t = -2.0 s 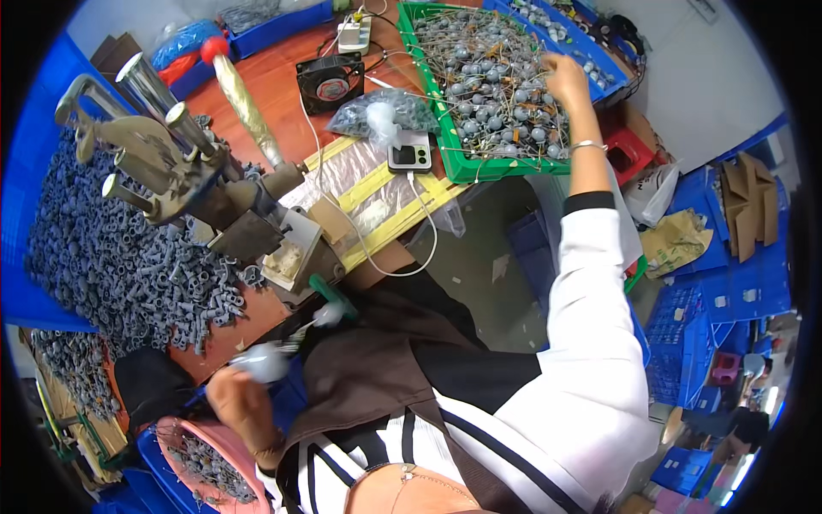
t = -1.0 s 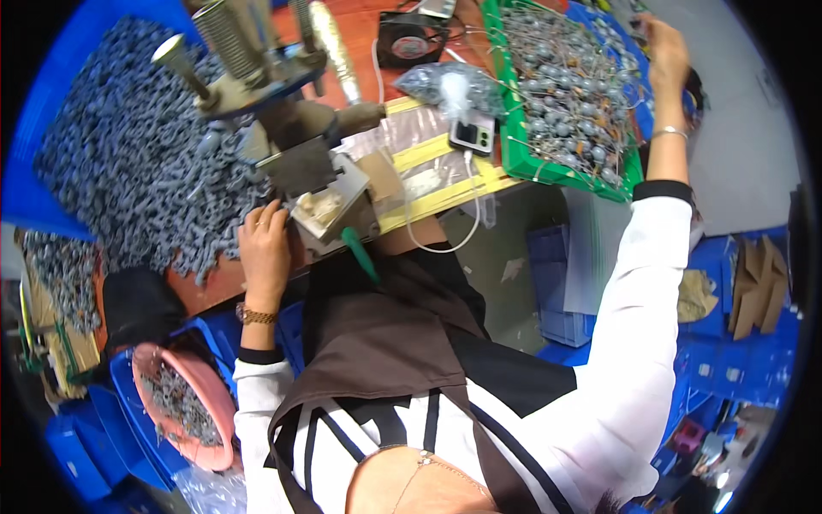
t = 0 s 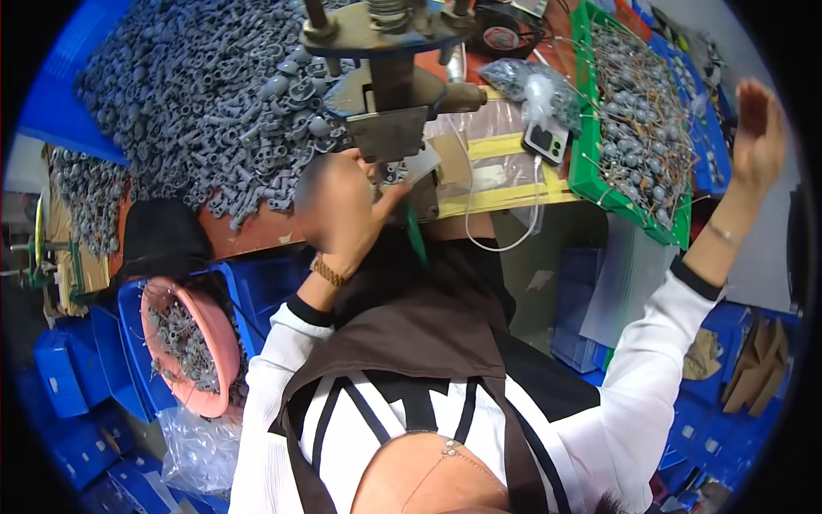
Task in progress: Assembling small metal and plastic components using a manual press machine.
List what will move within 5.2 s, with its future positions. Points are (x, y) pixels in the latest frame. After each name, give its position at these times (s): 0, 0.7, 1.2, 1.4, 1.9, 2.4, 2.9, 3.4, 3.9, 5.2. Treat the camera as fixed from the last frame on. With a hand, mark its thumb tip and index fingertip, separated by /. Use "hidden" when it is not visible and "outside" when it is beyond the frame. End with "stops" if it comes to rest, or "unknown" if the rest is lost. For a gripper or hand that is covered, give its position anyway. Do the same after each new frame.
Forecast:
press lever with red knob: (453, 59) (453, 59) (453, 59) (453, 59) (453, 59) (453, 59) (453, 59) (485, 261) (451, 63) (451, 63)
gray ball component with wires: hidden (389, 242) (379, 222) (375, 218) (424, 215) (393, 201) (396, 193) (384, 187) (350, 246) hidden
gray plastic housing with stem: hidden (301, 197) (345, 192) (362, 203) (369, 193) (375, 185) (385, 174) (376, 177) (329, 254) hidden
left hand: (397, 186)/(375, 161) (303, 212)/(299, 202) (325, 188)/(349, 163) (346, 200)/(365, 172) (304, 232)/(311, 217) (375, 204)/(367, 189) (378, 188)/(379, 172) (376, 188)/(374, 174) (284, 273)/(306, 270) (330, 175)/(329, 158)

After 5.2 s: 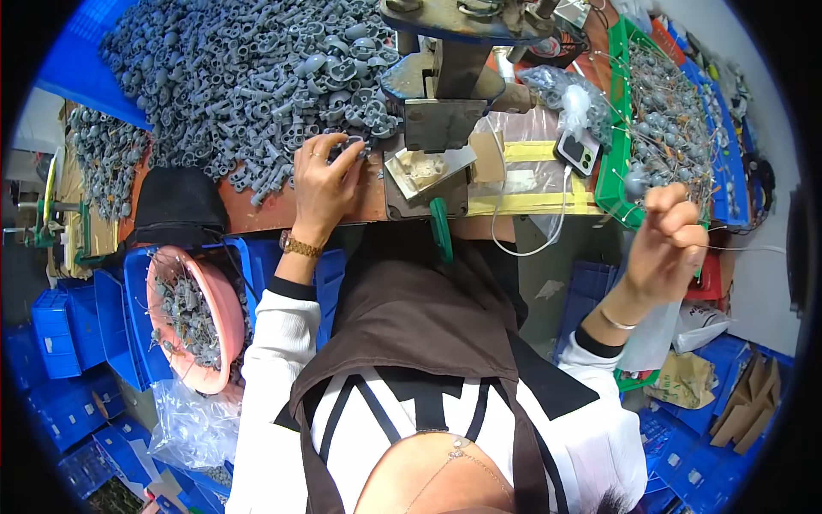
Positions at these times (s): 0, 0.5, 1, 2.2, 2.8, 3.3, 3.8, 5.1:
gray ball component with wires: (637, 184) (538, 230) (448, 238) (422, 220) (431, 196) (427, 191) (419, 187) (176, 275)
gray plastic shell half: (349, 146) (425, 165) (422, 165) (422, 165) (422, 165) hidden hidden hidden
gray plastic housing with stem: hidden hidden hidden (395, 196) (307, 175) (411, 172) (418, 166) (175, 281)
left hand: (360, 160)/(363, 142) (408, 179)/(414, 161) (357, 163)/(369, 144) (372, 188)/(385, 175) (334, 177)/(314, 160) (409, 187)/(402, 174) (413, 179)/(410, 161) (163, 307)/(170, 293)
right hand: (701, 260)/(679, 240) (612, 271)/(576, 267) (459, 243)/(453, 257) (428, 224)/(437, 231) (440, 190)/(442, 185) (430, 190)/(434, 180) (434, 187)/(437, 182) (669, 95)/(671, 93)

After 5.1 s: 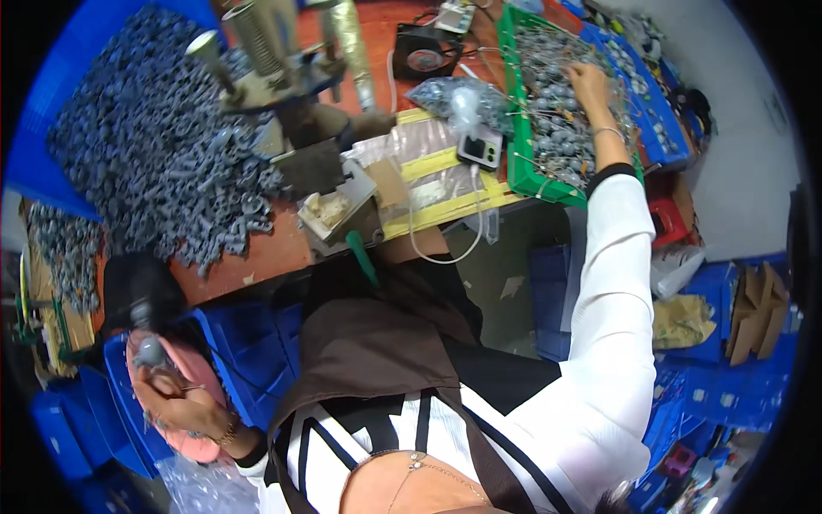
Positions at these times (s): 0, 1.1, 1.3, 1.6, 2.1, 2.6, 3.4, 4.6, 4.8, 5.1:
gray ball component with wires: hidden (555, 95) (430, 219) (409, 203) (348, 259) (359, 253) (376, 259) (350, 254) (376, 246) (347, 246)
gray plastic shell half: hidden (270, 190) (311, 207) (333, 200) stops
gray plastic housing with stem: hidden hidden hidden hidden hidden hidden hidden (335, 249) (342, 241) (352, 232)
left hand: (145, 377)/(148, 364) (282, 198)/(274, 187) (326, 215)/(313, 197) (343, 221)/(335, 200) (346, 211)/(340, 200) (341, 209)/(333, 198) (266, 233)/(265, 216) (341, 262)/(345, 244) (263, 247)/(261, 228) (338, 246)/(327, 225)
right hand: (570, 65)/(573, 63) (677, 133)/(643, 129) (595, 202)/(558, 213) (507, 231)/(480, 246) (424, 273)/(415, 285) (429, 259)/(421, 275) (395, 264)/(401, 279) (349, 237)/(344, 250) (361, 217)/(358, 220) (348, 231)/(350, 226)

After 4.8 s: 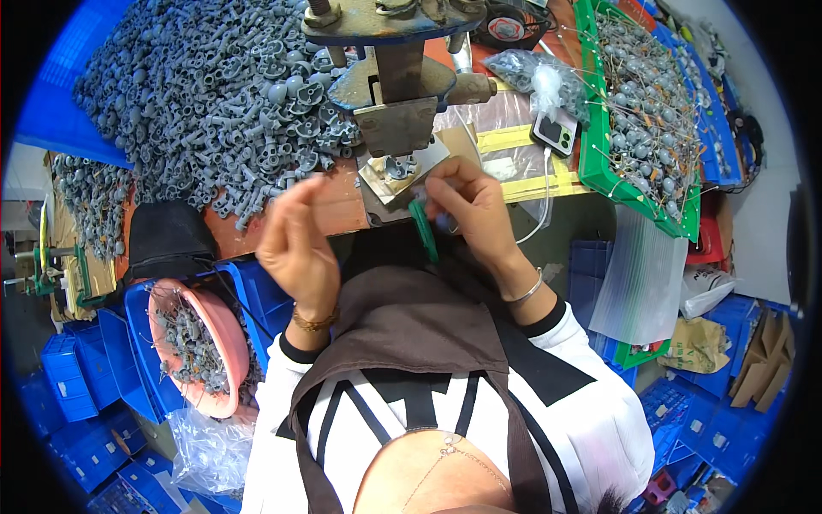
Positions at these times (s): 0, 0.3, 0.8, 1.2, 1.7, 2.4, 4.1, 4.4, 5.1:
press lever with red knob: (461, 53) (461, 53) (461, 53) (461, 53) (489, 247) outside hidden hidden hidden
gray ball component with wires: (443, 221) (408, 216) (406, 190) (432, 199) (309, 230) (155, 281) hidden hidden hidden
gray ball component with wires: hidden hidden hidden hidden hidden hidden (416, 280) (397, 307) (378, 305)
gray plastic housing with stem: (405, 211) (415, 201) (391, 177) (388, 170) (383, 171) (166, 290) hidden hidden hidden
clear plastic bag: (209, 451) (209, 451) (209, 451) (209, 451) (209, 451) (209, 451) (209, 451) (240, 445) (247, 438)
left hand: (315, 208)/(316, 188) (398, 215)/(390, 191) (388, 192)/(382, 178) (386, 184)/(382, 165) (384, 182)/(379, 168) (168, 318)/(170, 302) (165, 366)/(152, 362) (196, 483)/(195, 487) (210, 480)/(209, 480)
right hand: (428, 187)/(423, 189) (411, 199)/(412, 194) (405, 181)/(409, 171) (444, 146)/(448, 148) (444, 259)/(477, 240) (678, 46)/(673, 50) (453, 262)/(452, 273) (420, 271)/(425, 273) (388, 271)/(398, 276)

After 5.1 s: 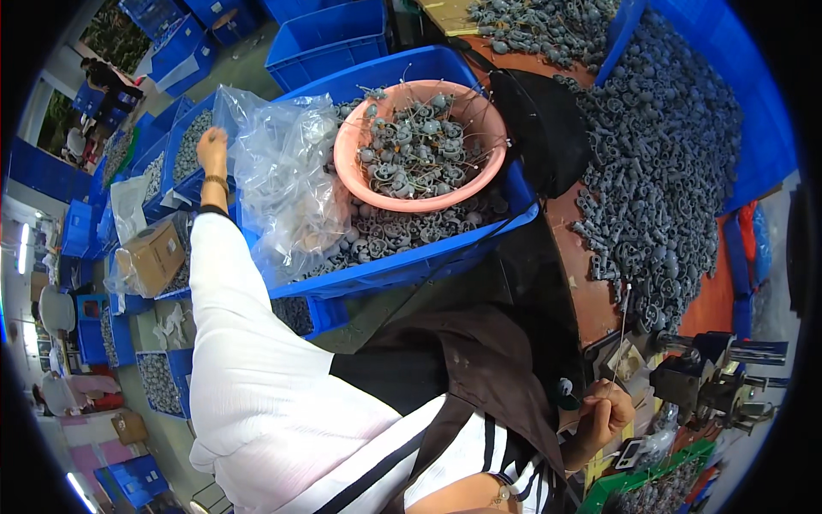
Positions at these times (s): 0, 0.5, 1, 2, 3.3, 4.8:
gray ball component with wires: (565, 385) (562, 391) (569, 402) (588, 411) (594, 419) (602, 412)
gray plastic shell half: hidden hidden hidden hidden (645, 321) (629, 339)
clear plastic bag: (283, 180) (299, 174) (284, 167) (248, 157) (488, 246) (488, 246)
left hand: (222, 129)/(221, 127) (270, 128)/(272, 126) (231, 66)/(226, 65) (260, 222)/(254, 218) (637, 306)/(651, 311) (626, 357)/(634, 350)
right hand: (607, 397)/(593, 399) (613, 398)/(599, 403) (624, 417)/(606, 420) (621, 437)/(605, 435) (597, 443)/(600, 430) (590, 428)/(590, 418)

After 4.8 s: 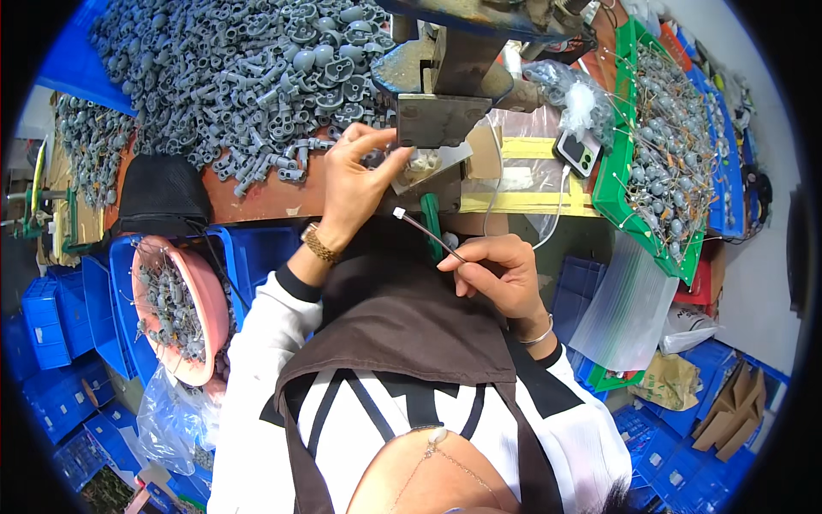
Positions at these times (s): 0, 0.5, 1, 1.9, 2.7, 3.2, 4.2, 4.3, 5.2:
press lever with red knob: (512, 58) (512, 58) (512, 58) (512, 58) (512, 58) (512, 58) (512, 58) (526, 28) hidden
gray ball component with wires: (450, 240) (450, 244) (442, 251) (411, 222) (416, 226) (420, 203) (432, 184) (430, 182) (380, 209)
gray plastic shell half: (375, 158) (419, 160) (417, 159) (417, 159) (417, 159) (417, 159) hidden hidden hidden
gray plastic housing with stem: hidden hidden (341, 172) (358, 186) (406, 215) (413, 195) (412, 157) (410, 153) (370, 207)
left hand: (411, 156)/(406, 140) (413, 173)/(407, 160) (364, 162)/(371, 140) (341, 183)/(343, 163) (418, 230)/(430, 207) (399, 203)/(402, 174) (407, 170)/(412, 154) (403, 168)/(406, 151) (346, 224)/(364, 230)
right hand: (464, 267)/(448, 265) (461, 265)/(445, 263) (459, 274)/(436, 266) (419, 228)/(433, 240) (431, 202)/(415, 204) (425, 192)/(424, 186) (541, 12)/outside outside (636, 116)/(628, 102)

